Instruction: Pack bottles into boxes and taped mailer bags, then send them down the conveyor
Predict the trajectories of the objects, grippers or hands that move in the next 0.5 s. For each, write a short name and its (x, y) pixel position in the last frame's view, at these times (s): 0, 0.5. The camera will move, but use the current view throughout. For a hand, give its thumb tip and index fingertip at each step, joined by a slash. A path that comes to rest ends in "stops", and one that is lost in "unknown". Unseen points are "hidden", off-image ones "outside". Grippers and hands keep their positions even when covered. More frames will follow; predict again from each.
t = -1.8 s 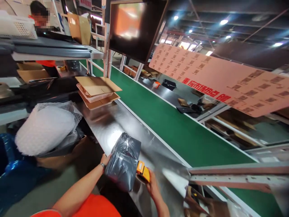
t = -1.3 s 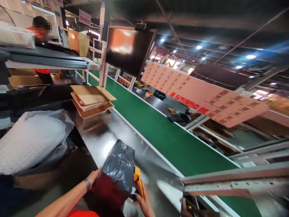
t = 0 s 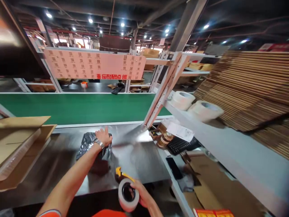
left hand: (111, 137)/(108, 130) (114, 149)/(113, 144)
right hand: (130, 183)/(125, 177) (128, 187)/(125, 183)

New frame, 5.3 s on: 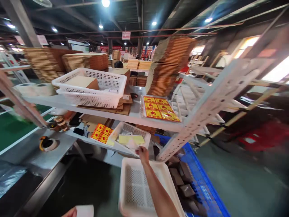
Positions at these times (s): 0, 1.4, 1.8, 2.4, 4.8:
black plastic-wrapped parcel: (13, 188) (13, 188) (13, 188) (17, 177) (22, 185)
right hand: (137, 143)/(137, 149) outside outside outside/(1, 158) unknown

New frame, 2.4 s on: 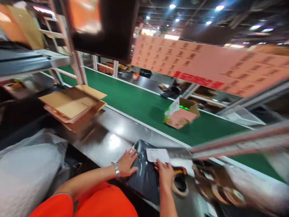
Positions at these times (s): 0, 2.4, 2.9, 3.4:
black plastic-wrapped parcel: (145, 172) (138, 170) (145, 164) (137, 164)
left hand: (138, 172)/(139, 157) (139, 165)/(138, 151) (142, 175)/(138, 155) (132, 154)/(132, 153)

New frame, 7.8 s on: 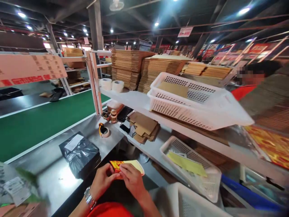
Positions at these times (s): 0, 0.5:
red and yellow sticker sheet: (127, 166) (102, 162)
left hand: (120, 172)/(113, 175) (99, 174)/(102, 178)
right hand: (121, 172)/(116, 168) (102, 171)/(98, 171)

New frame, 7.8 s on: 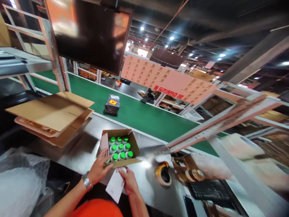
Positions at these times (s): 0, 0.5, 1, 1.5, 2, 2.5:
carton of green-capped bottles: (119, 149) (123, 149) (126, 149) (122, 148) (118, 147) (119, 148)
white shipping label: (116, 184) (211, 175) (244, 189) (244, 189) hidden hidden
right hand: (118, 173)/(118, 170) (233, 177)/(225, 178) (222, 173)/(218, 173) (133, 157)/(132, 144) (131, 152)/(134, 145) (135, 143)/(127, 145)

